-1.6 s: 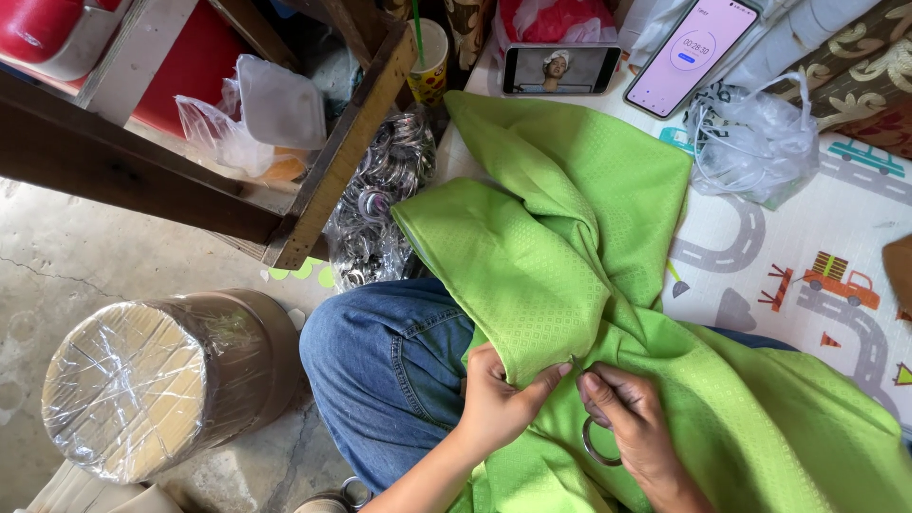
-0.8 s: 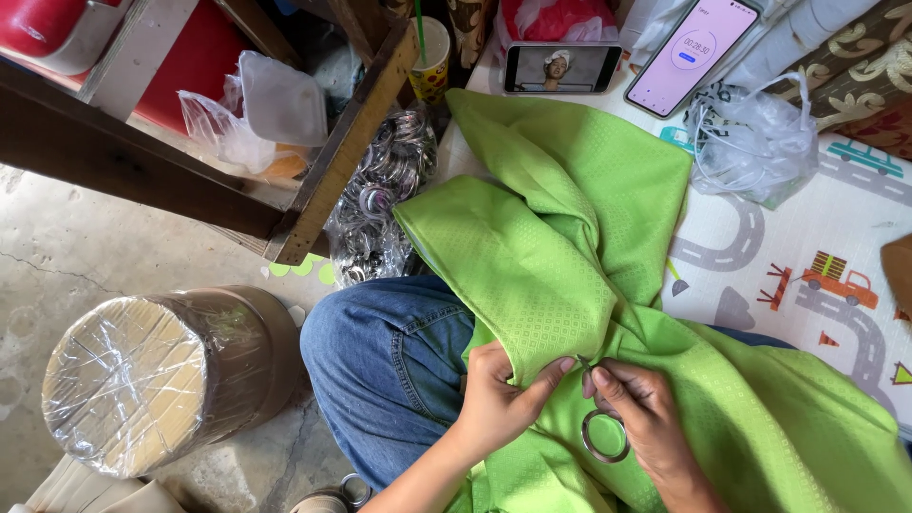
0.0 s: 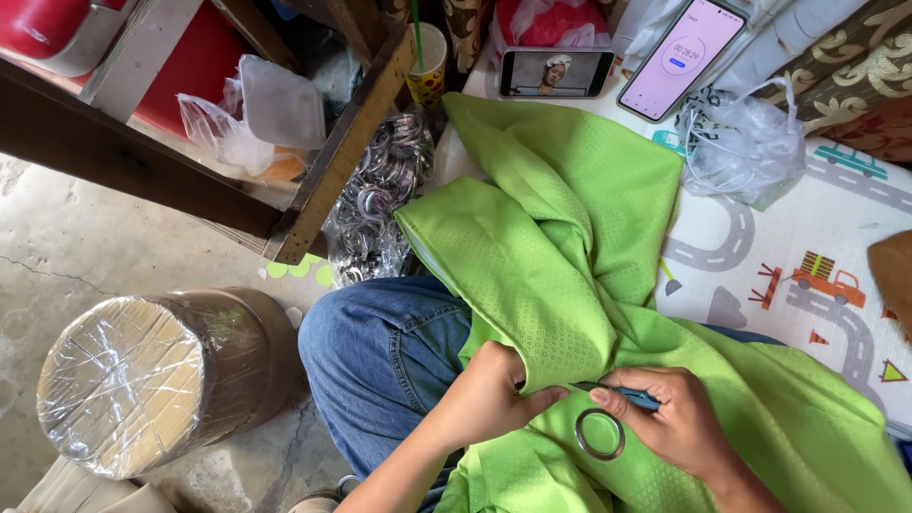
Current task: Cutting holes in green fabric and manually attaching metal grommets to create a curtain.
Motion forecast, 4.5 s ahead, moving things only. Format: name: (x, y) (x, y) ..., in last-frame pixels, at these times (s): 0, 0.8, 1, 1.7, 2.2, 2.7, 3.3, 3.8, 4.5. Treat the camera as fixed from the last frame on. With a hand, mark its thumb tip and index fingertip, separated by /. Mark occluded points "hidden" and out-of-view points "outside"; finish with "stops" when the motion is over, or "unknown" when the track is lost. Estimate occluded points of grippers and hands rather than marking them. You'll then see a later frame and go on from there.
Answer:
blue thread snips: (618, 393) (621, 400) (613, 404) (599, 386) (604, 382) (610, 388) (606, 389) (621, 393) (641, 398)
green fabric circle: hidden hidden hidden hidden hidden hidden (572, 365) (585, 367) (614, 360)
left hand: (552, 399)/(547, 385) (558, 410)/(540, 407) (554, 411)/(539, 404) (554, 395)/(534, 387) (562, 380)/(529, 379) (558, 365)/(546, 374) (547, 360)/(551, 366) (554, 366)/(554, 369) (576, 372)/(574, 361)
right hand: (594, 401)/(600, 402) (610, 409)/(621, 400) (612, 411)/(625, 379) (618, 390)/(626, 366) (612, 381)/(630, 368) (606, 392)/(621, 374) (594, 392)/(610, 382) (606, 395)/(622, 388) (620, 401)/(649, 374)

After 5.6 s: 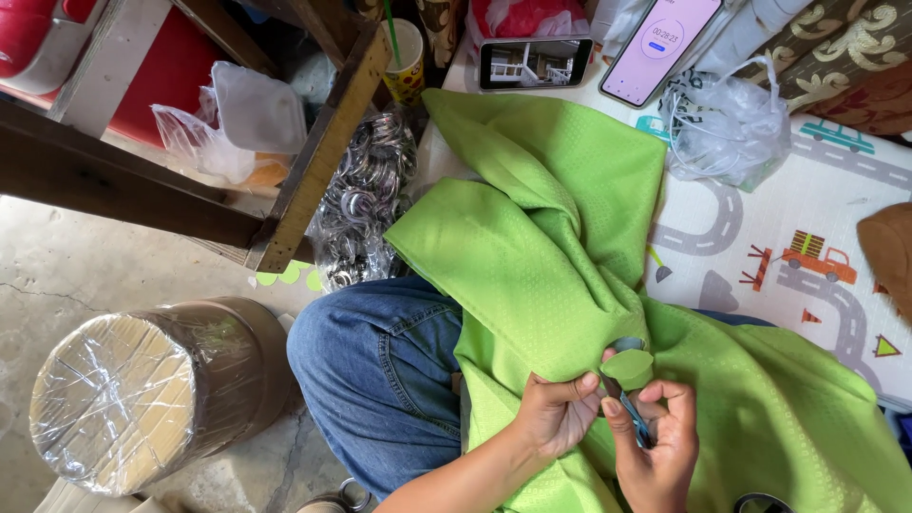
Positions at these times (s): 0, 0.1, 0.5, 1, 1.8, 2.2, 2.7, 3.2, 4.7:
blue thread snips: (628, 409) (628, 409) (626, 433) (598, 382) (572, 407) (582, 421) (574, 420) (596, 400) (600, 394)
green fabric circle: (627, 368) (625, 368) (613, 370) (577, 380) (525, 393) (527, 401) (416, 377) hidden hidden
left hand: (593, 382)/(593, 347) (591, 382)/(591, 347) (573, 365)/(577, 340) (559, 382)/(551, 354) (522, 386)/(509, 385) (528, 417)/(481, 361) (392, 385)/(394, 380) (331, 289)/(341, 277) (513, 370)/(503, 358)
right hand: (609, 408)/(641, 403) (607, 405)/(635, 406) (587, 441)/(624, 398) (575, 395)/(591, 368) (571, 401)/(556, 372) (536, 420)/(541, 399) (522, 429)/(535, 401) (562, 404)/(569, 382) (558, 400)/(560, 406)

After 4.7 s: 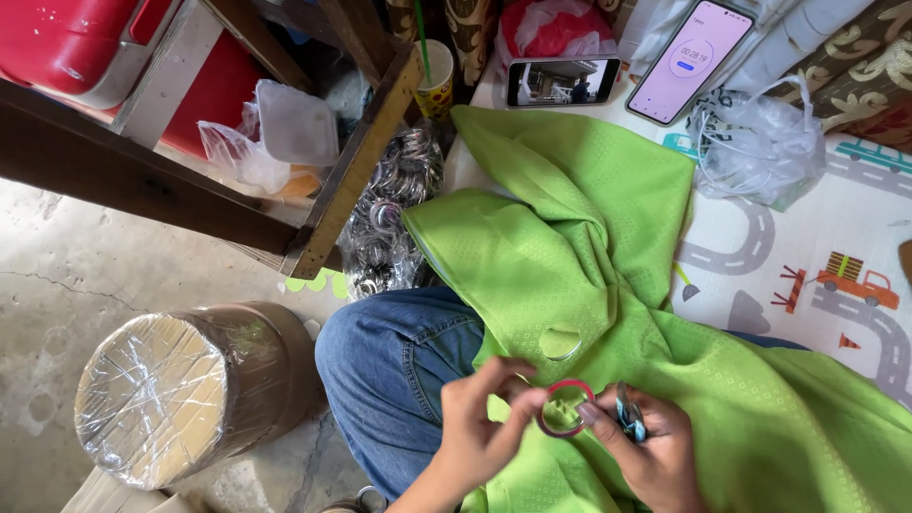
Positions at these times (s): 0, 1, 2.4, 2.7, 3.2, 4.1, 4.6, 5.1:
green curtain fabric: (624, 331) (622, 330) (620, 325) (615, 325) (619, 327) (618, 328) (617, 337) (637, 353)
blue thread snips: (628, 415) (619, 368) (569, 374) (560, 357) (590, 360) (623, 414) stops
metal grommet ring: (566, 408) (569, 362) (534, 352) (527, 343) (549, 341) (576, 362) (716, 433) hidden
left hand: (542, 385)/(531, 373) (537, 355)/(553, 360) (524, 346)/(519, 329) (515, 337)/(512, 322) (538, 352)/(535, 334) (542, 375)/(552, 369) (516, 314)/(535, 305) (545, 387)/(560, 387)
right hand: (585, 418)/(586, 425) (584, 366)/(604, 387) (529, 372)/(560, 358) (527, 363)/(549, 343) (541, 365)/(566, 380) (545, 428)/(613, 365) (755, 471)/(725, 436) unknown

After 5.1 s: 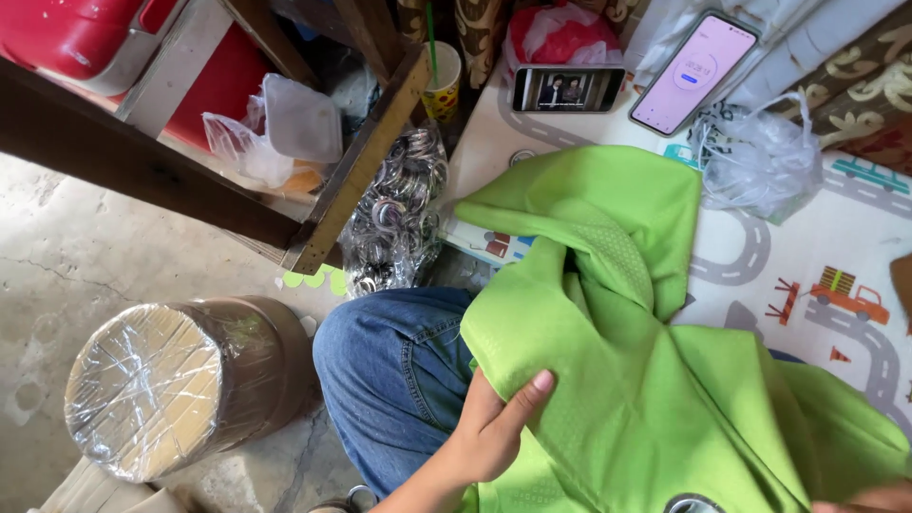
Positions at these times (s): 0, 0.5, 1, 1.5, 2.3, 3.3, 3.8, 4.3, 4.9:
blue thread snips: (618, 414) (617, 415) (587, 398) (598, 398) (576, 374) (580, 376) (580, 374) (583, 378) (602, 394)
left hand: (544, 381)/(559, 382) (551, 355)/(544, 362) (559, 361)/(555, 356) (559, 371)/(552, 351) (553, 362)/(548, 353) (557, 368)/(546, 361) (555, 361)/(551, 365) (532, 351)/(522, 389) (562, 373)/(536, 401)

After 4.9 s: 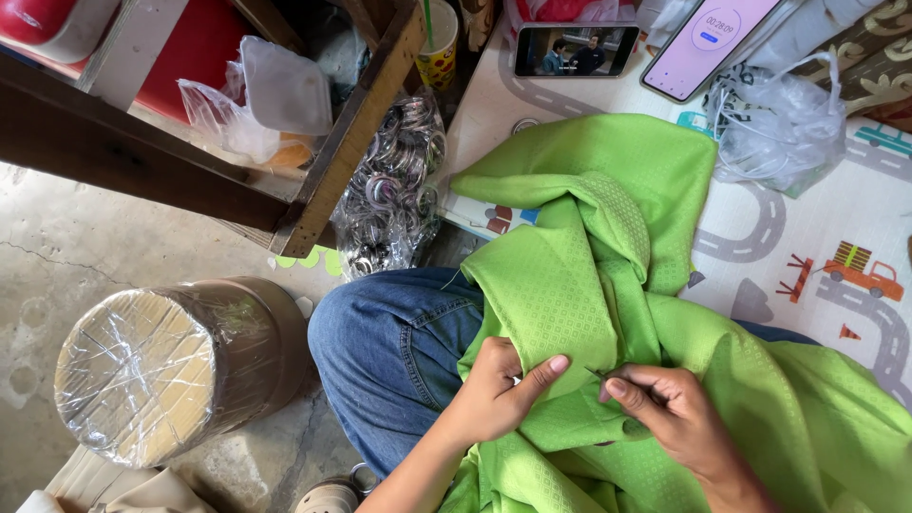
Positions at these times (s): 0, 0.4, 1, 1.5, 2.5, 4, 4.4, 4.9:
blue thread snips: (604, 378) (620, 389) (634, 390) (610, 371) (602, 374) (620, 366) (627, 371) (636, 376)
green fabric circle: hidden hidden hidden hidden hidden (574, 349) (585, 349) (594, 343)
left hand: (563, 363)/(536, 392) (568, 378)/(530, 401) (577, 384)/(534, 402) (558, 363)/(524, 384) (563, 353)/(514, 369) (553, 333)/(558, 336) (556, 339)/(558, 340) (560, 340)/(562, 341)
right hand: (611, 392)/(599, 404) (606, 401)/(602, 405) (610, 403)/(619, 407) (609, 389)/(620, 343) (603, 376)/(630, 366) (603, 371)/(629, 362) (604, 379)/(630, 370) (612, 385)/(653, 364)

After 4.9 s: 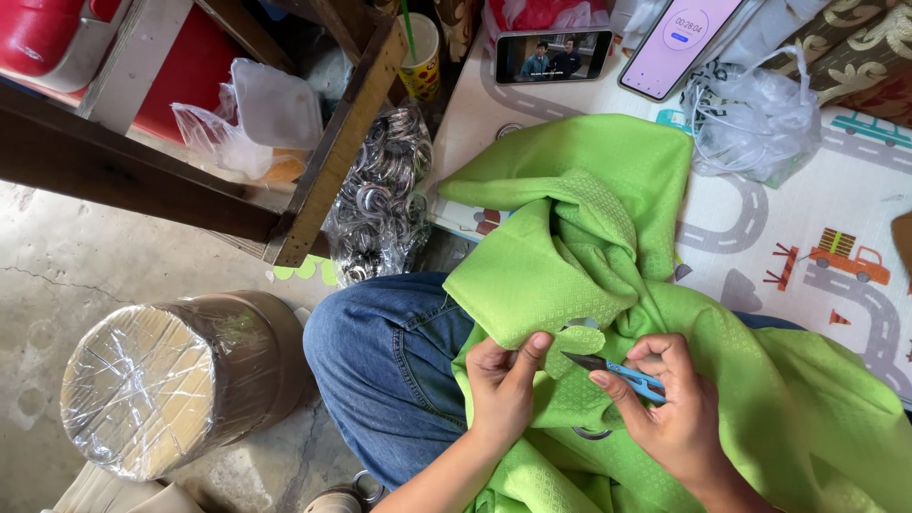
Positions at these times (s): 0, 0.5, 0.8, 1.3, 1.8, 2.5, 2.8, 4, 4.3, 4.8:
blue thread snips: (620, 373) (626, 382) (634, 382) (635, 384) (629, 379) (621, 328) (697, 337) (617, 349) (612, 352) (610, 355)
metal grommet ring: hidden hidden hidden hidden hidden hidden (555, 321) (570, 341) (572, 346) (562, 349)
green fabric circle: (577, 342) (594, 342) (603, 342) (617, 340) (618, 339) hidden hidden hidden hidden hidden
left hand: (544, 341)/(546, 341) (554, 348)/(551, 344) (564, 349)/(561, 332) (583, 354)/(571, 308) (584, 353)/(568, 306) (496, 317)/(502, 301) (464, 298)/(470, 282) (566, 352)/(563, 337) (563, 352)/(552, 349) (484, 340)/(491, 331)
right hand: (597, 383)/(636, 361) (603, 386)/(644, 374) (614, 383)/(655, 384) (616, 383)/(653, 383) (610, 379)/(646, 383) (600, 340)/(601, 319) (612, 336)/(647, 340) (579, 362)/(597, 362) (578, 366)/(597, 367) (587, 371)/(586, 360)

